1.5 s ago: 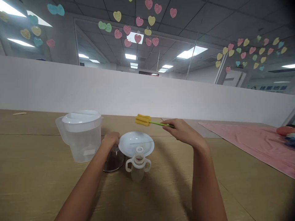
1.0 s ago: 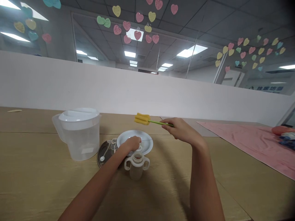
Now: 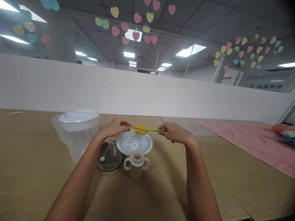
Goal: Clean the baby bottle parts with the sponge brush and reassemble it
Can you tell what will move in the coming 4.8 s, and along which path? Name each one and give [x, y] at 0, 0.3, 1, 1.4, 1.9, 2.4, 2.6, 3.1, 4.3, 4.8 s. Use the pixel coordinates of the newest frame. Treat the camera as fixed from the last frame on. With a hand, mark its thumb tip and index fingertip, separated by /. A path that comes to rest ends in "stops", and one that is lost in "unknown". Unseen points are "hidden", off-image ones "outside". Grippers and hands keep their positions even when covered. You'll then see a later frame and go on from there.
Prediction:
yellow sponge brush with green handle: [148, 130] [152, 129] [150, 129] [141, 129] [156, 127] [156, 132] [155, 133] [154, 134] stops
white screw collar ring: [134, 146] [134, 146] [133, 149] [119, 136] [111, 147] [111, 149] [113, 151] [114, 155] stops
clear silicone nipple: [131, 132] [110, 146] [113, 144] stops
left hand: [130, 128]/[131, 127] [113, 145]/[112, 145] [131, 151]/[133, 148] [127, 135]/[128, 131] [112, 150]/[112, 143] [112, 151]/[113, 144] [113, 153]/[115, 145] [114, 156]/[115, 148] [114, 151]/[115, 151] [113, 152]/[116, 148]
right hand: [160, 133]/[159, 136] [163, 132]/[161, 133] [162, 131]/[160, 131] [156, 131]/[151, 132] [161, 137]/[159, 135] [160, 141]/[158, 140] [160, 142]/[157, 140] stops

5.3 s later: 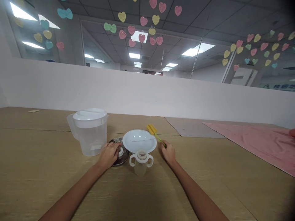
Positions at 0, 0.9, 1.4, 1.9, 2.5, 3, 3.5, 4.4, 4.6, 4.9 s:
yellow sponge brush with green handle: [156, 134] [156, 135] [156, 135] [156, 135] [156, 135] [160, 130] [145, 139] [138, 148] stops
baby bottle with white handles: [141, 162] [141, 162] [141, 162] [141, 162] [144, 169] [145, 174] [118, 144] stops
left hand: [117, 150]/[122, 146] [117, 149]/[120, 148] [115, 148]/[120, 147] [114, 148]/[119, 145] [142, 171]/[140, 151] [145, 189]/[148, 169] [124, 145]/[119, 136] [116, 146]/[116, 134] [115, 146]/[116, 134] [115, 147]/[119, 135]
right hand: [162, 143]/[159, 141] [162, 143]/[159, 142] [162, 143]/[159, 142] [162, 143]/[159, 142] [162, 143]/[159, 142] [166, 139]/[166, 140] [160, 148]/[159, 148] [154, 154]/[156, 158] stops

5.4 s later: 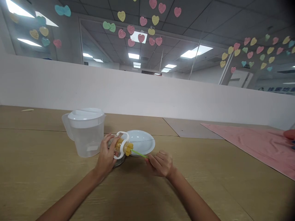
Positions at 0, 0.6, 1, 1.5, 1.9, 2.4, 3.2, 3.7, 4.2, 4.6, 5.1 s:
yellow sponge brush with green handle: [133, 151] [133, 148] [136, 149] [157, 129] [156, 142] [155, 146] [155, 146] hidden hidden hidden hidden
baby bottle with white handles: [118, 145] [119, 144] [124, 146] [112, 140] [122, 155] [139, 170] stops
bottle straw with disc and white weight: [110, 149] [110, 149] [110, 149] [110, 149] [110, 149] [110, 149] hidden hidden [113, 143] [114, 132] [121, 138]
left hand: [114, 149]/[119, 138] [116, 147]/[121, 136] [120, 150]/[125, 140] [108, 144]/[116, 134] [128, 161]/[126, 147] [141, 183]/[143, 164] [117, 148]/[116, 150] [119, 148]/[115, 153] [111, 144]/[114, 141] [114, 142]/[116, 135] [124, 148]/[125, 138]
right hand: [147, 158]/[149, 160] [149, 155]/[156, 161] [151, 153]/[159, 159] [167, 138]/[167, 141] [162, 144]/[162, 148] [159, 147]/[159, 153] stops

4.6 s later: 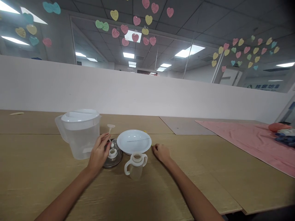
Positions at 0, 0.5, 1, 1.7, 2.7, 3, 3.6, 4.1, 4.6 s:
bottle straw with disc and white weight: [110, 132] [117, 138] [121, 140] [127, 140] [127, 143] [123, 143] [123, 143] [125, 141] hidden
thin wire straw brush: [138, 140] [138, 140] [138, 140] [138, 140] [138, 138] [138, 138] [137, 123] [126, 133] [123, 136]
left hand: [110, 143]/[112, 135] [121, 148]/[122, 137] [122, 150]/[125, 140] [126, 155]/[129, 145] [127, 157]/[128, 146] [124, 155]/[126, 144] stops
right hand: [154, 146]/[155, 151] [154, 146]/[155, 151] [154, 146]/[155, 151] [155, 142]/[154, 143] [147, 132]/[147, 131] [146, 130]/[146, 128] [142, 117]/[138, 124] [129, 123]/[128, 134] [129, 122]/[128, 135]

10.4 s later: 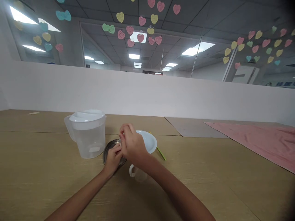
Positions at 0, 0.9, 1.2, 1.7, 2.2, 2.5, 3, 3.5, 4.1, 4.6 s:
bottle straw with disc and white weight: [118, 143] [127, 148] [128, 149] [127, 149] [125, 147] [126, 143] [147, 144] [144, 140] [139, 134] [143, 142]
thin wire straw brush: hidden [148, 123] [143, 135] [143, 138] [142, 139] [142, 140] [140, 143] stops
left hand: [126, 150]/[124, 156] [128, 149]/[131, 149] [129, 151]/[132, 150] [129, 150]/[131, 149] [128, 150]/[130, 151] [127, 148]/[127, 143] [125, 148]/[126, 143] [136, 168]/[139, 153] [138, 170]/[139, 155] [138, 170]/[139, 155]
right hand: [122, 135]/[120, 135] [163, 110]/[162, 112] [155, 127]/[154, 128] [157, 132]/[157, 133] [128, 152]/[125, 150] [127, 148]/[126, 148] [146, 149]/[146, 148] [142, 154]/[142, 155] [139, 132]/[138, 136] [143, 141]/[137, 142]

